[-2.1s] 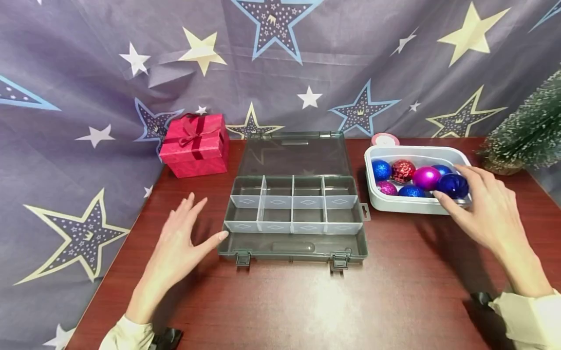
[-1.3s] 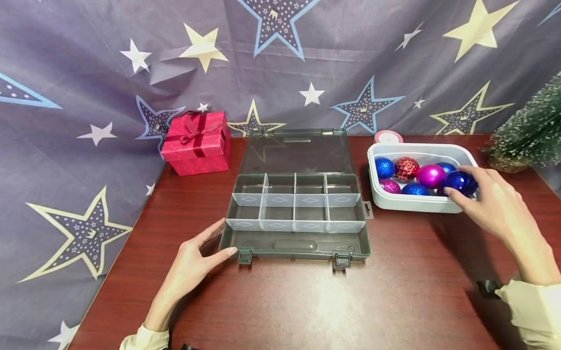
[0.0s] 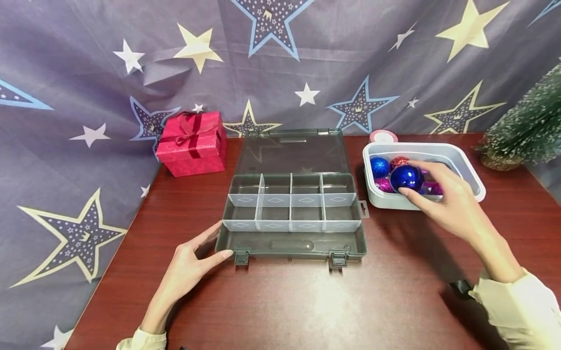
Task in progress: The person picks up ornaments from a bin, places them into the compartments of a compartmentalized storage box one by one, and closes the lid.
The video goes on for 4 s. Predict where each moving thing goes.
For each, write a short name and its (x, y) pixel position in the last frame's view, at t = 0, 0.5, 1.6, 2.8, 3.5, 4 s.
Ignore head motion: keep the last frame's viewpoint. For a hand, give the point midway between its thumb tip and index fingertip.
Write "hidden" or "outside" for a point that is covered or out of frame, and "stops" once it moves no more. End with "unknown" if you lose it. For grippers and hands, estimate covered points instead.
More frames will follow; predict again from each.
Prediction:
glossy dark blue ornament: (407, 179) (380, 176) (346, 176) (335, 185) stops
right hand: (398, 178) (373, 176) (336, 176) (330, 179) (372, 178) (412, 171)

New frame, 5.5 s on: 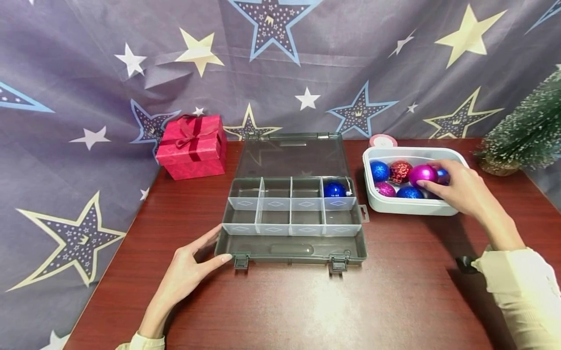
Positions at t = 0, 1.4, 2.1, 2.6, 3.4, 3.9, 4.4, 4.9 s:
smooth magenta ornament: (423, 177) (386, 167) (352, 169) (333, 173) (317, 178) (306, 191) stops
right hand: (415, 174) (381, 168) (347, 170) (327, 171) (310, 178) (310, 177) (339, 169) (388, 163)

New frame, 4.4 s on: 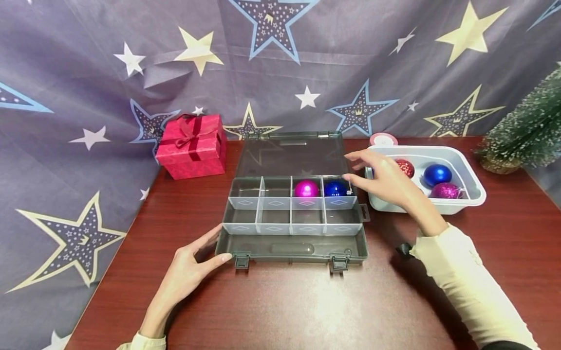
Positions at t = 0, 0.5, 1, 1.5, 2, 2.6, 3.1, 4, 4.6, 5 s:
red patterned ornament: (404, 169) (404, 169) (404, 169) (401, 171) (402, 170) (407, 168) (400, 162) (365, 163) (338, 166) (321, 169)
right hand: (339, 168) (389, 162) (400, 164) (397, 168) (393, 168) (398, 167) (395, 161) (360, 162) (333, 165) (316, 168)

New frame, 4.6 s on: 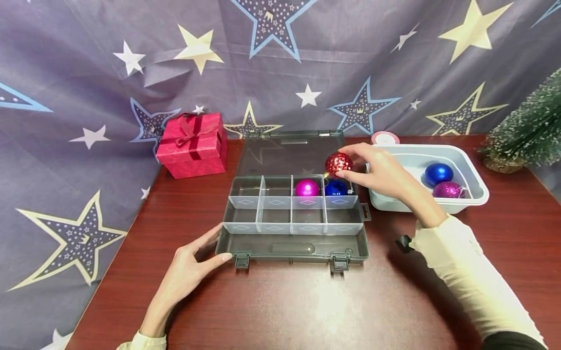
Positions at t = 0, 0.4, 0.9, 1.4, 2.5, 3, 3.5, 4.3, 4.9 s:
red patterned ornament: (338, 165) (322, 169) (304, 171) (291, 173) (275, 192) stops
right hand: (333, 165) (316, 167) (298, 170) (284, 172) (284, 175) (330, 164) (378, 159) (373, 167) (373, 166)

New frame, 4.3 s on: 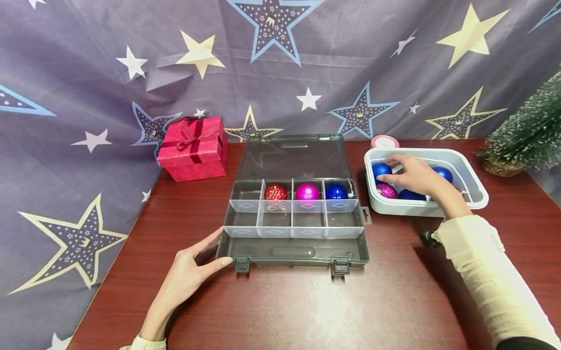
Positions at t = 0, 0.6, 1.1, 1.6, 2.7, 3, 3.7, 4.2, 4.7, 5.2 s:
blue glitter ornament: (381, 172) (382, 171) (387, 167) (381, 163) (324, 167) (311, 169) (281, 175) (263, 178) (252, 179) (245, 182)
right hand: (374, 170) (373, 169) (380, 165) (376, 161) (318, 166) (306, 167) (273, 172) (254, 177) (244, 177) (238, 179)

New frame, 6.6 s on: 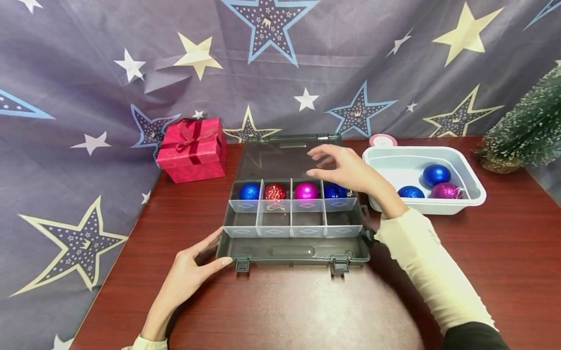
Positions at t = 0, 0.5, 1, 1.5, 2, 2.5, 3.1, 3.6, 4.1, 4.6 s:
satin blue ornament: (436, 175) (436, 175) (436, 175) (434, 175) (422, 174) (414, 172) (410, 172) (404, 170) (395, 174) (384, 176)
right hand: (303, 165) (362, 162) (410, 164) (425, 165) (418, 170) (408, 169) (403, 169) (398, 169) (390, 174) (379, 176)

